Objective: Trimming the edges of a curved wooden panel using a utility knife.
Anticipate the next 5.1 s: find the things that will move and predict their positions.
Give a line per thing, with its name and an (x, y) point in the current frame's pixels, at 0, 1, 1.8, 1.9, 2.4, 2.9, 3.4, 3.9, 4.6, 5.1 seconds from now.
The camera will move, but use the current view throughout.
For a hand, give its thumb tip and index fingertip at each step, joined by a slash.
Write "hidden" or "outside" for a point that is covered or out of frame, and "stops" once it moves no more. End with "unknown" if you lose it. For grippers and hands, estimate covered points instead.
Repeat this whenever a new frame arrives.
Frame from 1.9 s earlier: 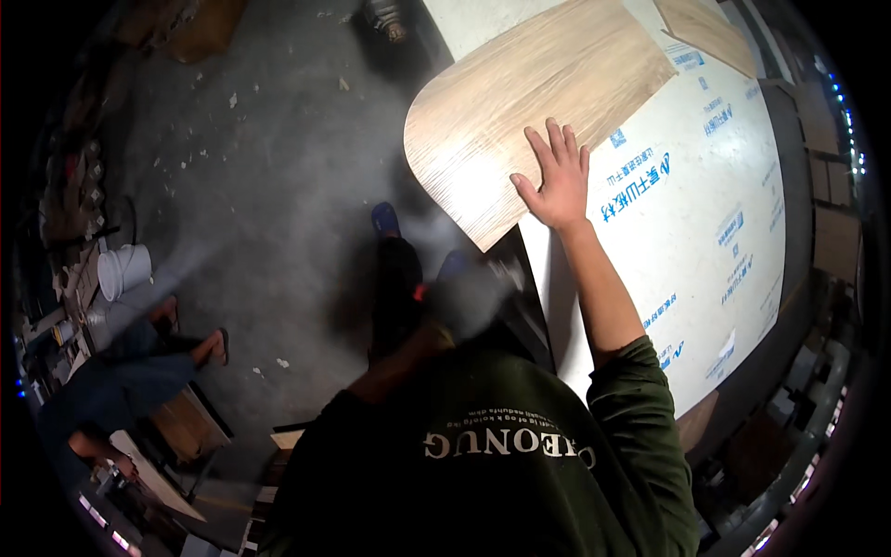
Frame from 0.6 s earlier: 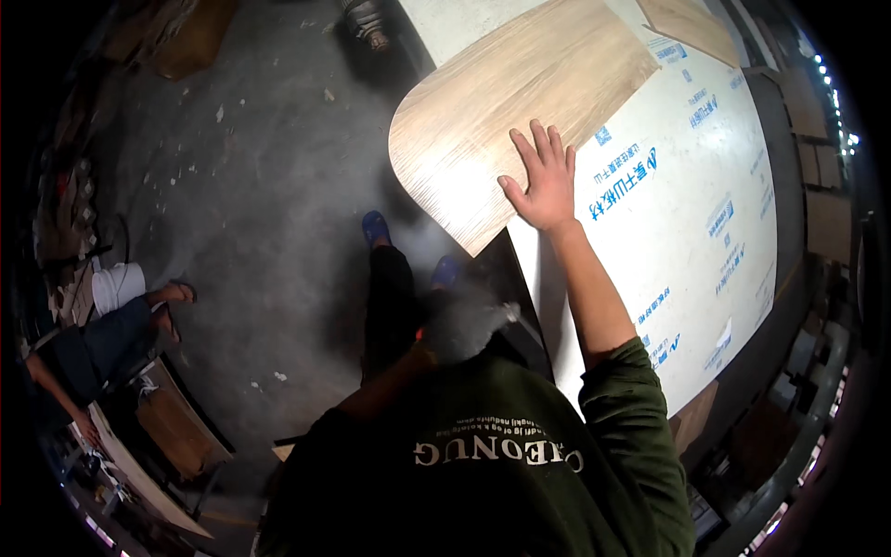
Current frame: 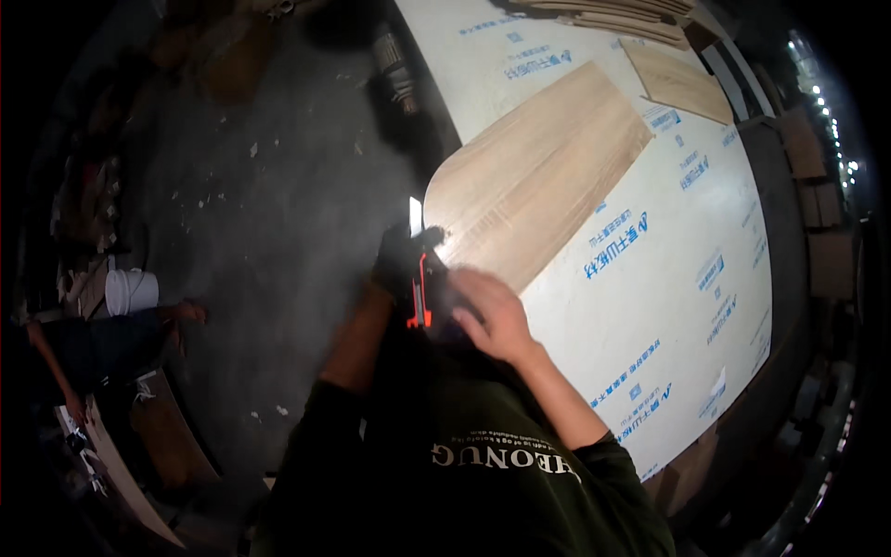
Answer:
wooden panel with rounded corner: (543, 174) (595, 194) (582, 236) (574, 228) (546, 206) (523, 187) (522, 206) (525, 188) (535, 173) (539, 169)
orange utility knife: (420, 272) (380, 81) (363, 279) (359, 272) (367, 317) (377, 299) (411, 300) (421, 313) (414, 349) (420, 332)
left hand: (435, 228)/(433, 233) (373, 101)/(369, 69) (377, 260)/(376, 276) (369, 259)/(371, 273) (377, 325)/(369, 334) (378, 309)/(369, 283) (409, 307)/(409, 277) (424, 328)/(414, 304) (385, 352)/(414, 336) (404, 340)/(414, 317)
right hand: (456, 318)/(450, 279) (636, 259)/(643, 239) (545, 376)/(539, 376) (527, 369)/(521, 370) (432, 303)/(433, 290) (446, 254)/(426, 241) (465, 261)/(439, 250) (477, 254)/(458, 241) (468, 239)/(460, 234) (467, 242)/(460, 236)

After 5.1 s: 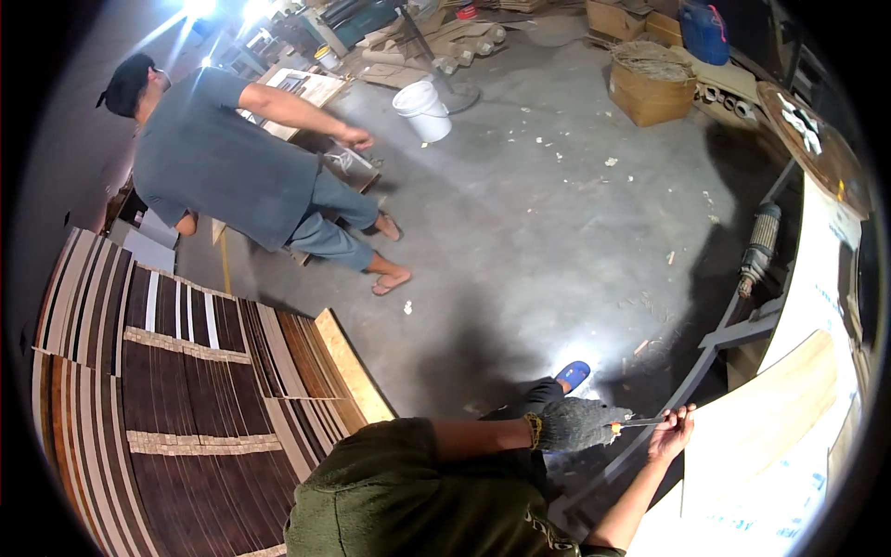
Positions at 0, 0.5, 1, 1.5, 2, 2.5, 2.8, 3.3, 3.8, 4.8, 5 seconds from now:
wooden panel with rounded corner: (766, 429) (770, 436) (782, 418) (776, 412) (777, 425) (779, 420) (780, 419) (775, 417) (771, 411) (772, 408) (766, 414)
orange utility knife: (617, 426) (646, 393) (680, 348) (653, 386) (650, 419) (650, 409) (650, 407) (650, 411) (641, 394) (660, 389) (666, 395)
left hand: (607, 417)/(624, 413) (635, 406)/(650, 388) (674, 358)/(685, 336) (644, 399)/(655, 375) (642, 429)/(658, 406) (640, 419)/(656, 401) (637, 417)/(654, 399) (643, 420)/(658, 400) (629, 406)/(638, 398) (656, 399)/(669, 381) (655, 403)/(669, 388)
right hand: (690, 415)/(691, 407) (683, 432)/(683, 424) (683, 436)/(684, 426) (686, 421)/(686, 413) (685, 429)/(683, 423) (688, 428)/(687, 422) (690, 430)/(687, 423) (689, 429)/(686, 422) (683, 401)/(677, 389) (704, 407)/(701, 391) (705, 402)/(700, 382)

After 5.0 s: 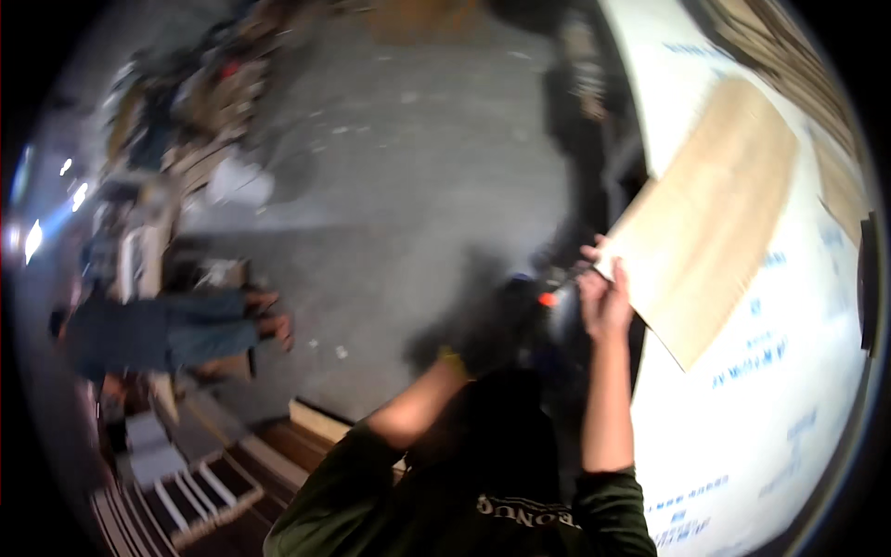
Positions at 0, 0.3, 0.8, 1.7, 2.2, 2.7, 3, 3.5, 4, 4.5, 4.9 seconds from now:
wooden panel with rounded corner: (707, 216) (702, 230) stops
orange utility knife: (547, 298) (551, 285) (540, 285) (532, 291) (549, 302) (545, 296) (546, 289) (562, 266) (576, 240) (604, 202) (622, 166)
left hand: (539, 316)/(545, 289) (538, 294)/(559, 259) (533, 291)/(550, 258) (527, 297)/(536, 269) (538, 305)/(556, 278) (531, 300)/(550, 272) (531, 291)/(553, 266) (550, 269)/(567, 242) (562, 244)/(582, 217) (597, 208)/(607, 185) (620, 173)/(627, 152)
right hand: (618, 258)/(598, 239) (622, 260)/(578, 241) (631, 258)/(595, 234) (620, 263)/(591, 236) (628, 264)/(592, 248) (621, 261)/(594, 250) (621, 259)/(593, 248) (617, 260)/(592, 244) (616, 260)/(589, 247) (617, 262)/(590, 251) (619, 266)/(582, 260)

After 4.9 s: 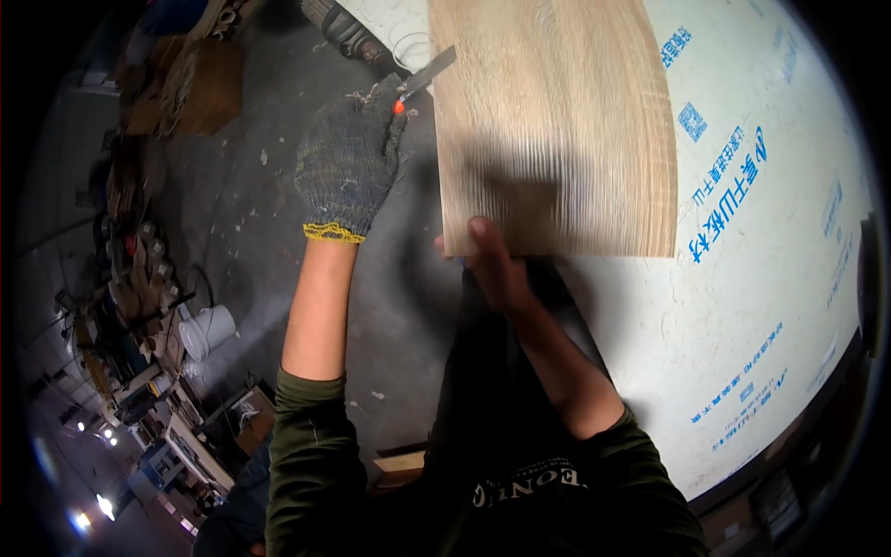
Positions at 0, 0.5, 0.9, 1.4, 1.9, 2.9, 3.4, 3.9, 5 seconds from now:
wooden panel with rounded corner: (546, 91) (551, 114) (539, 160) (540, 159) (532, 162) (618, 200) (616, 176) (569, 199) (580, 217)
orange utility knife: (400, 106) (400, 138) (405, 223) (383, 154) (350, 100) (374, 160) (411, 191) (394, 272) (370, 262)
left hand: (401, 115)/(394, 86) (405, 146)/(391, 116) (406, 234)/(393, 204) (383, 164)/(364, 140) (352, 108)/(340, 86) (370, 170)/(360, 147) (408, 211)/(397, 179) (396, 282)/(378, 250) (374, 269)/(359, 237)
right hand: (475, 215)/(443, 230) (513, 304)/(501, 294) (545, 360)/(518, 367) (542, 355)/(524, 344) (559, 359)/(540, 344) (683, 428)/(671, 421) (564, 62)/(611, 34) (508, 105)/(559, 60) (510, 129)/(551, 81)

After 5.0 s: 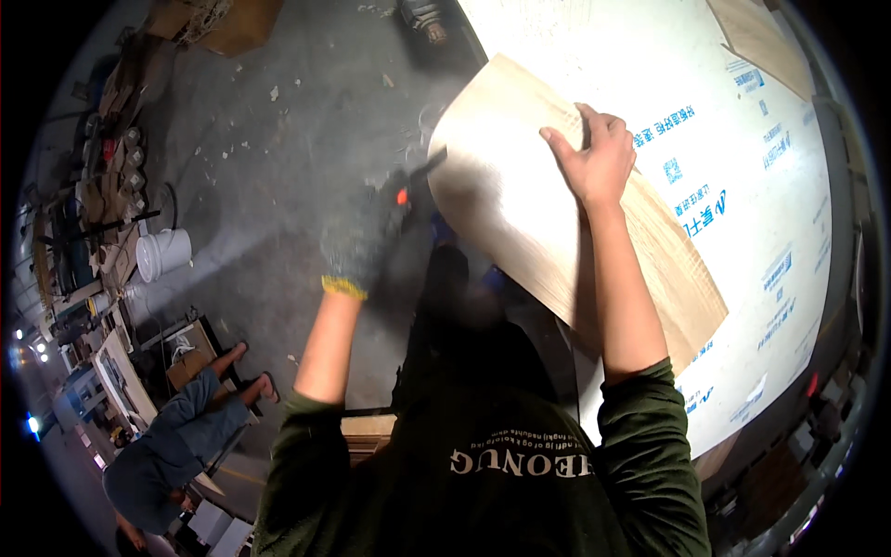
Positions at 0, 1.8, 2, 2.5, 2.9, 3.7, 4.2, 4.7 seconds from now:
wooden panel with rounded corner: (574, 212) (578, 235) (589, 237) (623, 269) stops
orange utility knife: (402, 196) (431, 92) (422, 81) (419, 258) (448, 217) (451, 258) (436, 224) (437, 210)
left hand: (404, 204)/(400, 173) (433, 100)/(429, 81) (418, 92)/(411, 72) (427, 236)/(432, 219) (478, 199)/(489, 166) (481, 267)/(497, 245) (479, 231)/(492, 212) (478, 216)/(491, 194)
right hand: (543, 133)/(583, 109) (525, 132)/(543, 108) (526, 147)/(539, 125) (541, 205)/(561, 184) (540, 200)/(561, 182) (541, 197)/(562, 183) stops

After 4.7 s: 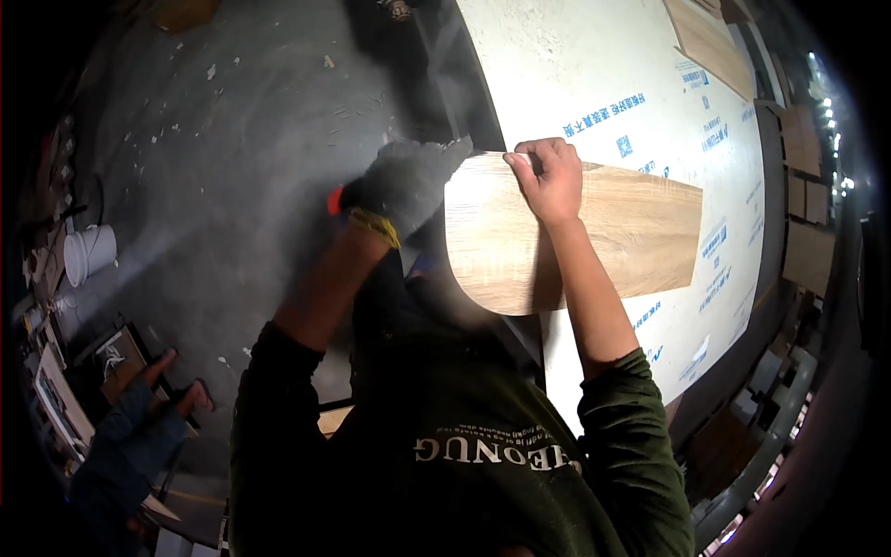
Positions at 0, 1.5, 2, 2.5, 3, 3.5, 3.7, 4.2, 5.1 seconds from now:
wooden panel with rounded corner: (578, 233) (569, 223) (573, 229) (574, 220) (566, 209) (546, 180) (535, 173) (538, 175) (539, 115)
orange utility knife: (401, 174) (428, 146) (420, 183) (451, 229) (438, 186) (434, 117) (416, 78) (434, 178) (454, 246)
left hand: (444, 180)/(457, 159) (466, 155)/(488, 135) (463, 188)/(478, 166) (468, 220)/(470, 189) (465, 174)/(483, 148) (454, 106)/(459, 86) (448, 69)/(457, 46) (452, 171)/(456, 153) (484, 243)/(502, 224)
right hand: (508, 159)/(521, 152) (543, 175)/(590, 149) (542, 172)/(588, 149) (600, 207)/(635, 191) (585, 204)/(626, 191) (556, 165)/(609, 146) (549, 159)/(604, 141) (564, 236)/(606, 200) (556, 230)/(590, 197)

